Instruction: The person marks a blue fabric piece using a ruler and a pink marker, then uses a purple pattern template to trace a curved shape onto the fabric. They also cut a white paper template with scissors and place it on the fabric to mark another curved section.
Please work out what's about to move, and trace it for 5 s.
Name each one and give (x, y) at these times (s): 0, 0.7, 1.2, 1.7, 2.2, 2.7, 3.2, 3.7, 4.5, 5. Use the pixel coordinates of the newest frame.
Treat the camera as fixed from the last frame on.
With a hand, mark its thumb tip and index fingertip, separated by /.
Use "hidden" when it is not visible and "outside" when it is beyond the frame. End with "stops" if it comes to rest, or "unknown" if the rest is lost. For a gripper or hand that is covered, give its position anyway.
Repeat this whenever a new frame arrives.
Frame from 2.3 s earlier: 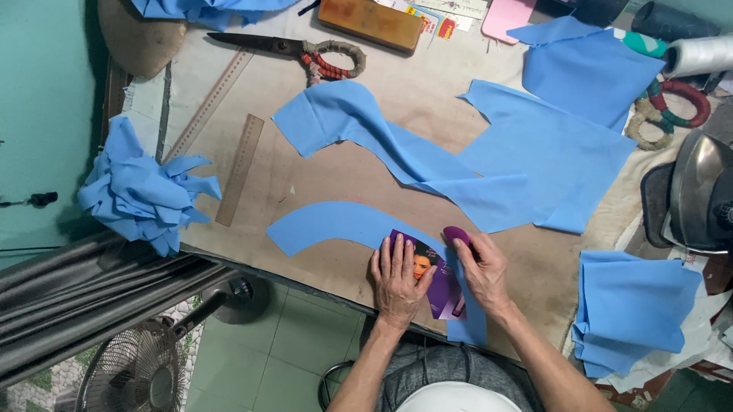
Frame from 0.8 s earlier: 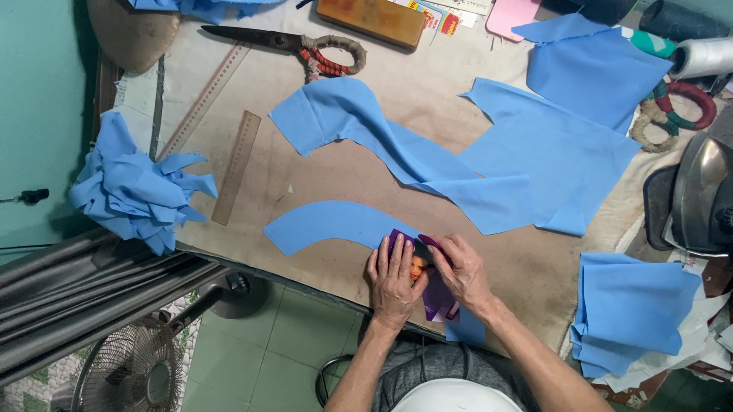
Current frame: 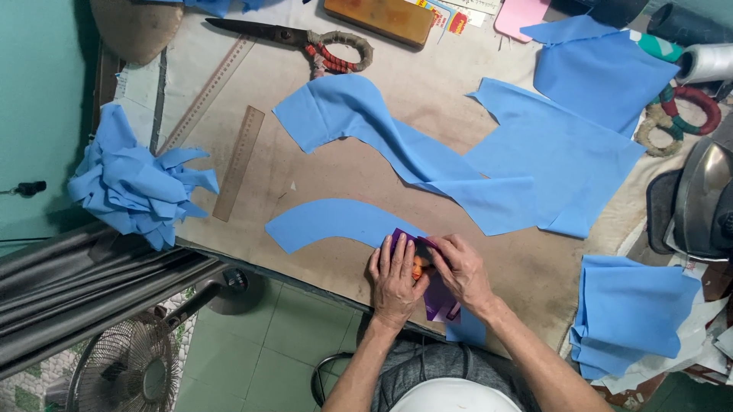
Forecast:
curved blue fabric strip: (391, 223) (391, 223) (391, 223) (391, 223) (391, 223) (396, 220) (401, 241) (406, 251) (361, 284) (359, 297)
purple and white curved card template: (431, 279) (428, 282) (396, 286) (388, 289) (366, 283) (270, 149) (255, 152) (255, 152) (255, 152) (268, 147)
pink tailor's chalk: (427, 243) (403, 229) (503, 255) (529, 312) (534, 313) (478, 312) (467, 352) hidden hidden (453, 275)
left hand: (426, 269)/(413, 242) (428, 267)/(413, 247) (396, 278)/(368, 255) (396, 304)/(400, 277) (376, 288)/(374, 271) (270, 141)/(245, 113) (431, 271)/(440, 287) (369, 344)/(369, 333) (279, 279)/(284, 265) (246, 232)/(245, 199)
right hand: (431, 248)/(426, 241) (404, 234)/(402, 230) (506, 259)/(497, 247) (535, 284)/(534, 295) (526, 303)/(529, 299) (470, 307)/(479, 307) (437, 347)/(446, 354) (424, 229)/(416, 245) (439, 292)/(436, 298) (443, 270)/(449, 272)

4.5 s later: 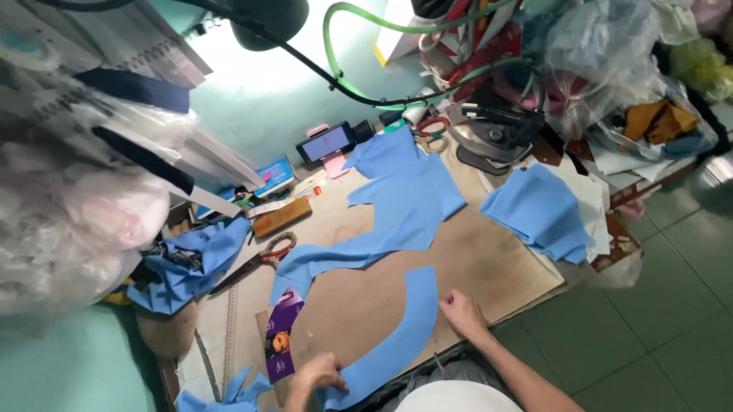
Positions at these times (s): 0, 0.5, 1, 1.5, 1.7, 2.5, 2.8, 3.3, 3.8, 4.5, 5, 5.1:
curved blue fabric strip: (401, 348) (390, 342) (374, 334) stops
purple and white curved card template: (279, 333) (284, 323) (281, 316) (272, 274) (293, 279) (402, 307) (406, 309) stops
pink tailor's chalk: hidden (443, 287) (437, 287) (456, 302) (463, 308) hidden hidden (437, 311) (446, 311) (450, 297) (441, 281) (440, 279)
left hand: (347, 392)/(346, 384) (310, 390)/(295, 370) (287, 319)/(267, 313) (262, 262)/(259, 255) (340, 264)/(342, 264) (410, 316)/(416, 286) (414, 316)/(419, 283) (418, 316)/(426, 283) stops
right hand: (441, 302)/(448, 309) (434, 290)/(441, 288) (429, 292)/(439, 290) (451, 289)/(452, 293) (448, 299)/(446, 305) (430, 307)/(433, 304) (431, 307)/(435, 301) (430, 309)/(436, 303) (435, 302)/(437, 306) (448, 292)/(447, 294) (438, 282)/(441, 293) (437, 278)/(441, 290)

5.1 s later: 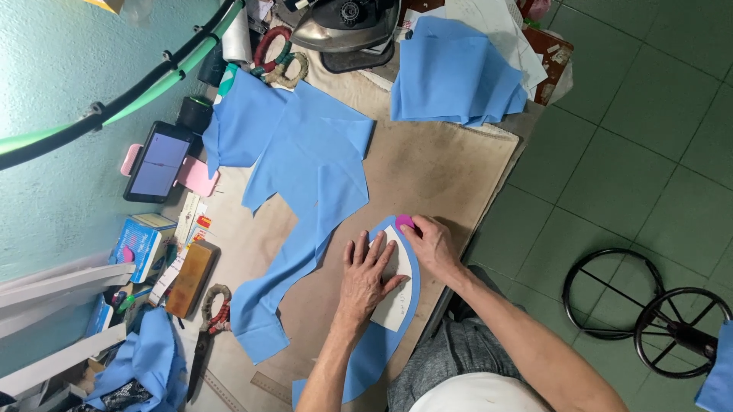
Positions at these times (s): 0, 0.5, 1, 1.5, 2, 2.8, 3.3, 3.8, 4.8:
pink tailor's chalk: (404, 224) (398, 221) (409, 240) (422, 243) (409, 239) (413, 251) (423, 249) stops
right hand: (401, 227)/(412, 234) (397, 226)/(409, 233) (409, 245)/(418, 254) (421, 244)/(431, 257) (408, 241)/(420, 252) (412, 254)/(425, 265) (423, 252)/(434, 266) stops

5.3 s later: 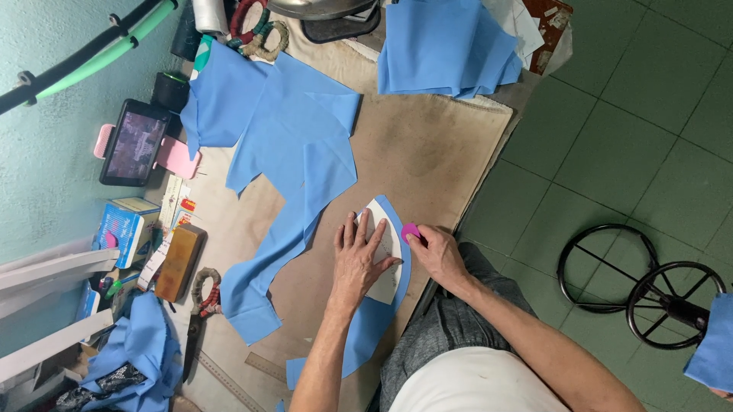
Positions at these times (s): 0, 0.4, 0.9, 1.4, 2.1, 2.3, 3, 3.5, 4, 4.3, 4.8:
purple and white curved card template: (385, 252) (385, 252) (385, 252) (383, 251) (381, 250) (382, 251) (384, 251) (386, 252) (385, 252) (369, 242) (371, 236)
pink tailor's chalk: (410, 232) (407, 234) (407, 235) (408, 244) (425, 233) (428, 234) (434, 235) (423, 252) (421, 249) (423, 234) (406, 157)
left hand: (399, 261)/(386, 221) (400, 261)/(386, 221) (400, 261)/(386, 220) (400, 261)/(386, 221) (391, 277)/(391, 237) (391, 280)/(392, 238) (395, 281)/(393, 239) (395, 281)/(396, 242) (393, 282)/(395, 242) (375, 272)/(355, 244) (376, 254)/(358, 246)
right hand: (409, 234)/(420, 246) (407, 235)/(419, 248) (404, 237)/(416, 250) (407, 246)/(419, 259) (425, 230)/(423, 236) (421, 233)/(421, 241) (436, 230)/(426, 244) (420, 248)/(420, 259) (419, 246)/(419, 255) (422, 235)/(419, 242) (404, 160)/(407, 154)

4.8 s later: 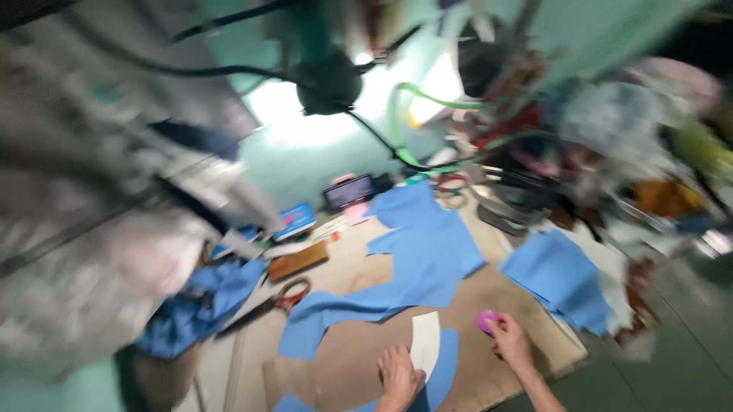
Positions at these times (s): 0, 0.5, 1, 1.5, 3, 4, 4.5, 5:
purple and white curved card template: (423, 355) (337, 350) outside outside (478, 375) outside outside outside
large shears with wrapped handles: (271, 303) (271, 303) (272, 307) (282, 299) outside outside outside outside
left hand: (417, 372)/(407, 355) (343, 358)/(341, 362) outside/(273, 407) outside (489, 400)/(479, 372) outside outside outside
right hand: (490, 320)/(491, 319) (432, 288)/(434, 288) (303, 291)/(306, 290) (289, 298)/(289, 298) outside outside outside outside

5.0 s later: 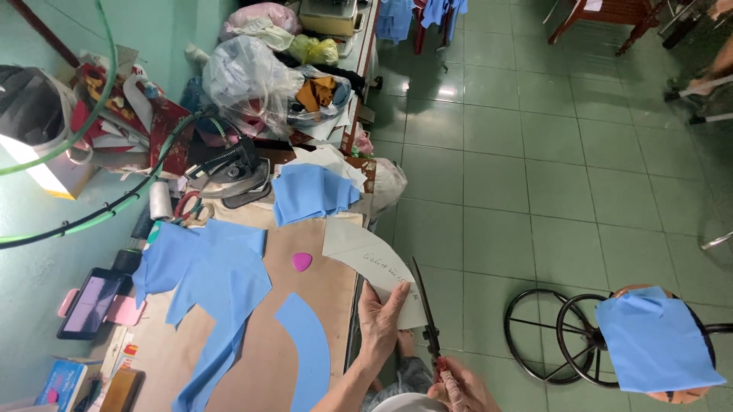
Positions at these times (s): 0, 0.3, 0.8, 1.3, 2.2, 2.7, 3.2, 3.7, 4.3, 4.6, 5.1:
purple and white curved card template: (379, 262) (383, 261) (387, 263) (390, 265) (393, 266) (396, 269) (397, 271) (398, 274) (399, 281) (400, 283) (396, 286)
left hand: (405, 287)/(394, 275) (408, 285)/(397, 273) (411, 288)/(400, 276) (413, 291)/(403, 279) (415, 292)/(405, 279) (417, 295)/(407, 281) (419, 299)/(409, 284) (417, 302)/(410, 289) (418, 307)/(411, 294) (405, 299)/(408, 299) (403, 295)/(404, 285)
right hand: (445, 362)/(435, 379) (447, 362)/(434, 387) (448, 365)/(436, 373) (451, 364)/(436, 370) (446, 363)/(434, 386) (447, 363)/(434, 378) (450, 368)/(436, 362) (445, 361)/(434, 384) stops

